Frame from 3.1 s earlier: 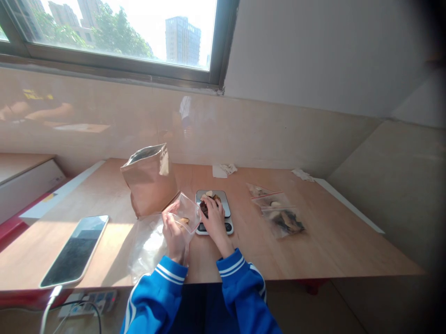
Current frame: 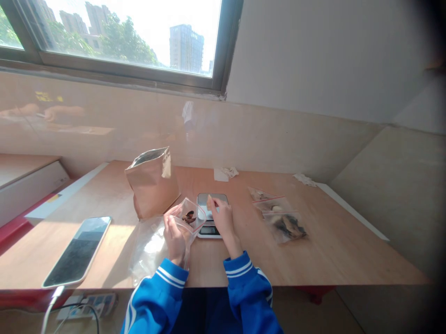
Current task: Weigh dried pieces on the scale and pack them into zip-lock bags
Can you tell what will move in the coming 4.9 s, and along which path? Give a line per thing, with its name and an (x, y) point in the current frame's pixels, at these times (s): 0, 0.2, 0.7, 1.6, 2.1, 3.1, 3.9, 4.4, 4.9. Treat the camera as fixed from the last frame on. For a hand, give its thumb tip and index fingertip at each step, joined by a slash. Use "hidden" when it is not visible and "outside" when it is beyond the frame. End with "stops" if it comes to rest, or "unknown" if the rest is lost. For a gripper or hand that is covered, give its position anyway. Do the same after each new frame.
clear zip-lock bag with red seal: (186, 221) (186, 220) (187, 224) (208, 239) (211, 240) (214, 242) stops
bunch of dark dried pieces: (189, 217) (189, 217) (189, 220) (197, 245) (200, 247) stops
pale dried slice: (210, 202) (202, 201) (206, 214) (214, 246) (218, 247) stops
left hand: (171, 216)/(178, 208) (171, 216)/(178, 208) (168, 217)/(179, 210) (180, 226)/(168, 210) (185, 226)/(185, 226) (190, 229)/(188, 230) (192, 231)/(191, 230) (193, 230)/(192, 231) (197, 234)/(196, 234)
right hand: (211, 200)/(207, 203) (207, 200)/(201, 202) (211, 216)/(201, 218) (233, 231)/(221, 227) (244, 229)/(231, 227) (247, 231)/(241, 229) (242, 231)/(239, 229) (241, 232)/(239, 230) (238, 232)/(234, 231)

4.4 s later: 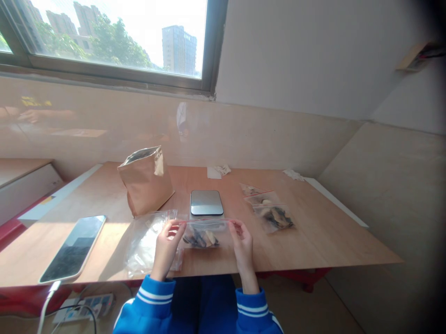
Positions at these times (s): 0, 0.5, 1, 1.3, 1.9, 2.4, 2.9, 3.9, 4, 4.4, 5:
bunch of dark dried pieces: (195, 239) (195, 240) (195, 241) (196, 241) (196, 243) (196, 244) (195, 245) (195, 250) (195, 250) (197, 250) (199, 250)
pale dried slice: (211, 238) (211, 239) (211, 239) (210, 239) (210, 240) (208, 242) (208, 244) stops
left hand: (185, 224)/(185, 225) (189, 227)/(189, 228) (188, 227)/(189, 229) (191, 228)/(190, 227) (191, 229)/(190, 228) (193, 229)/(193, 227) (193, 230)/(194, 229) (197, 235)/(199, 233) (198, 235)/(199, 234) (199, 233)/(201, 233) (204, 237)/(206, 234)
right hand: (231, 224)/(230, 223) (228, 225)/(225, 224) (228, 225)/(225, 224) (226, 226)/(224, 220) (224, 227)/(222, 226) (224, 229)/(219, 227) (218, 232)/(216, 231) (217, 236)/(213, 231) (214, 237)/(212, 233) (214, 234)/(213, 234) (214, 235)/(210, 230)

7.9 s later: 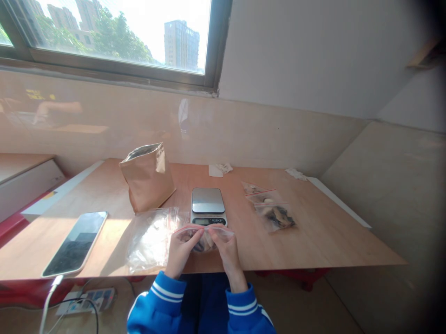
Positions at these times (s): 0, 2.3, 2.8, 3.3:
clear zip-lock bag with red seal: (206, 238) (253, 230) (271, 231) (271, 221)
bunch of dark dried pieces: (199, 246) (242, 235) (273, 238) hidden
pale dried slice: (209, 240) (259, 237) hidden hidden
left hand: (203, 231)/(204, 230) (163, 217)/(186, 221) (139, 219)/(123, 216) unknown
right hand: (210, 230)/(208, 230) (285, 217)/(263, 225) (291, 211)/(298, 210) (268, 207)/(271, 200)

